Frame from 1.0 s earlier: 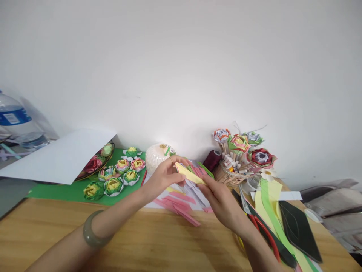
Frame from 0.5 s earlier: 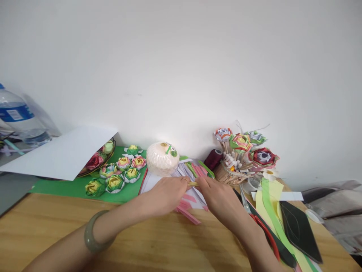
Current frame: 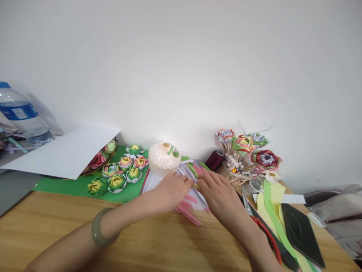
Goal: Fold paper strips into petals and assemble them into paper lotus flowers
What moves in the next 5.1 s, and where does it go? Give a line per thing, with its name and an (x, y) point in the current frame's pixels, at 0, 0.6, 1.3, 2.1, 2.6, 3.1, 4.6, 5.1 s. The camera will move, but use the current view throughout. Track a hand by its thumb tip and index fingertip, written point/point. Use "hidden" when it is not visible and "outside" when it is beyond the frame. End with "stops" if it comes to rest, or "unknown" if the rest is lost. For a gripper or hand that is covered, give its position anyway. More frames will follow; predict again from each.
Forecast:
bundle of folded yellow and multicolored paper petals: (196, 185) (198, 180) (201, 181) (195, 178) (193, 175) (191, 172) (187, 164) (195, 173)
thin metal wire: hidden hidden hidden (206, 210) (213, 191) (211, 189) (198, 196) (195, 180)
left hand: (183, 189)/(190, 191) (199, 184)/(199, 191) (198, 182)/(197, 197) (197, 180)/(196, 192) (196, 179)/(193, 188) (195, 175)/(193, 184) (191, 168)/(191, 176) (196, 178)/(193, 188)
right hand: (203, 185)/(200, 189) (201, 179)/(201, 160) (207, 178)/(206, 164) (210, 209)/(209, 215) (215, 193)/(212, 195) (213, 192)/(210, 195) (203, 197)/(199, 207) (196, 182)/(197, 197)

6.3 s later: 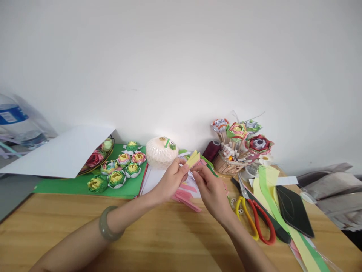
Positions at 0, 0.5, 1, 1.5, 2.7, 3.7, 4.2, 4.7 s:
bundle of folded yellow and multicolored paper petals: (191, 162) (192, 164) (197, 163) (191, 164) (206, 192) (198, 182) stops
thin metal wire: hidden hidden hidden (195, 171) hidden (192, 189) stops
left hand: (193, 162)/(188, 168) (192, 163)/(186, 172) (194, 165)/(191, 175) (192, 162)/(190, 170) (205, 185)/(194, 198) (196, 176)/(190, 186) (197, 179)/(193, 193) (196, 174)/(193, 185)
right hand: (194, 173)/(190, 175) (192, 172)/(191, 167) (194, 170)/(189, 169) (199, 174)/(195, 176) (202, 185)/(204, 196) (197, 193)/(191, 194) (201, 199)/(194, 197) (200, 198)/(193, 201)

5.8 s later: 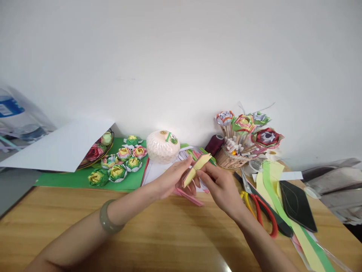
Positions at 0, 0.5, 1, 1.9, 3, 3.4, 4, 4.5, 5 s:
bundle of folded yellow and multicolored paper petals: (196, 169) (198, 170) (199, 170) (197, 168) (199, 175) (201, 181) (201, 180) (200, 172) (209, 181)
thin metal wire: (196, 171) (198, 171) (200, 172) hidden (200, 175) (202, 181) (202, 180) (203, 185) (204, 190)
left hand: (197, 160)/(200, 176) (204, 170)/(205, 175) (207, 171)/(209, 176) (204, 169)/(207, 163) (203, 176)/(204, 174) (202, 183)/(200, 178) (204, 182)/(209, 176) (206, 178)/(208, 170) (205, 185)/(205, 175)
right hand: (197, 170)/(198, 183) (206, 170)/(201, 170) (207, 171)/(202, 177) (197, 174)/(198, 172) (211, 178)/(204, 179) (209, 184)/(202, 180) (211, 181)/(206, 181) (204, 184)/(209, 173) (219, 190)/(210, 177)

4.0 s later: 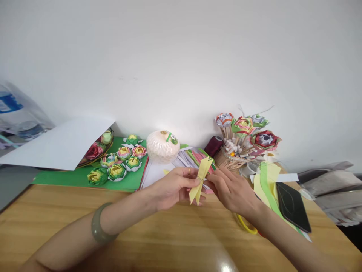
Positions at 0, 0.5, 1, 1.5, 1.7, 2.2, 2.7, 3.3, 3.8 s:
bundle of folded yellow and multicolored paper petals: (201, 180) (200, 172) (209, 181) (203, 176) (205, 176) (212, 173) (212, 171) (206, 176) (199, 187)
thin metal wire: (202, 180) (203, 185) (204, 190) (205, 196) (205, 198) (204, 190) (204, 186) (204, 181) (199, 188)
left hand: (204, 182)/(209, 177) (207, 178)/(208, 170) (206, 185)/(205, 175) (204, 181)/(202, 175) (204, 183)/(205, 173) (200, 179)/(199, 180) (200, 179)/(197, 180) (198, 178)/(196, 181) (203, 184)/(202, 205)
right hand: (211, 181)/(206, 181) (205, 184)/(209, 174) (219, 190)/(210, 177) (221, 185)/(208, 174) (224, 185)/(210, 174) (219, 178)/(217, 165) (222, 174)/(221, 158) (222, 179)/(218, 173) (221, 185)/(214, 181)

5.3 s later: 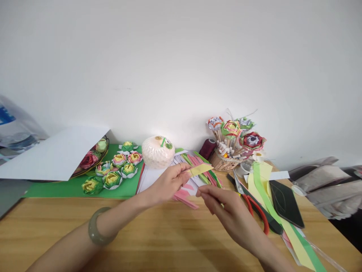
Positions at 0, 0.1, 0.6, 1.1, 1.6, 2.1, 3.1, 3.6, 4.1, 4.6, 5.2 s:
bundle of folded yellow and multicolored paper petals: (198, 170) (198, 170) (199, 172) (193, 164) (204, 180) (202, 183) (201, 184) (206, 184) (205, 192) (211, 188) (205, 175)
thin metal wire: (196, 183) (195, 182) hidden hidden hidden (197, 188) (201, 194) (202, 194) (203, 193) (202, 191) (200, 188)
left hand: (194, 171)/(194, 177) (194, 172)/(196, 179) (195, 175)/(197, 181) (193, 165)/(194, 168) (200, 181)/(195, 178) (200, 185)/(199, 186) (204, 197)/(204, 194) (208, 194)/(208, 203) (203, 192)/(201, 208) (207, 193)/(198, 204) (199, 180)/(199, 185)
right hand: (203, 193)/(197, 201) (202, 191)/(198, 189) (197, 180)/(190, 181) (205, 177)/(201, 169) (198, 190)/(195, 173) (203, 187)/(200, 176) (198, 185)/(198, 185) (204, 186)/(205, 185) (209, 189)/(207, 188) (203, 211)/(197, 195) (207, 189)/(203, 197)

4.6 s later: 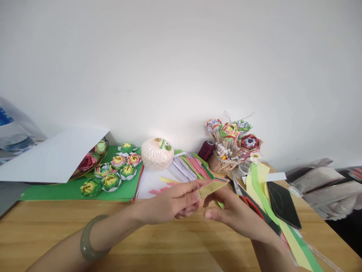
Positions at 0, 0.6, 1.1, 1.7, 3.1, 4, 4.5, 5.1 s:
bundle of folded yellow and multicolored paper petals: (209, 188) (204, 176) (205, 177) (204, 175) (204, 177) (198, 170) (200, 170) (191, 165)
thin metal wire: (201, 191) (199, 188) (195, 191) (193, 190) (196, 186) (194, 182) (198, 183) (201, 179)
left hand: (206, 193)/(197, 205) (198, 180)/(198, 185) (196, 182)/(200, 180) (193, 181)/(196, 181) (192, 182)/(195, 180) (191, 176)/(192, 177) (194, 178)/(195, 178) (188, 178)/(191, 176)
right hand: (202, 211)/(196, 195) (205, 190)/(202, 198) (203, 196)/(198, 200) (198, 194)/(196, 206) (198, 191)/(200, 204) (197, 185)/(191, 183) (197, 200)/(194, 182) (211, 182)/(200, 181)

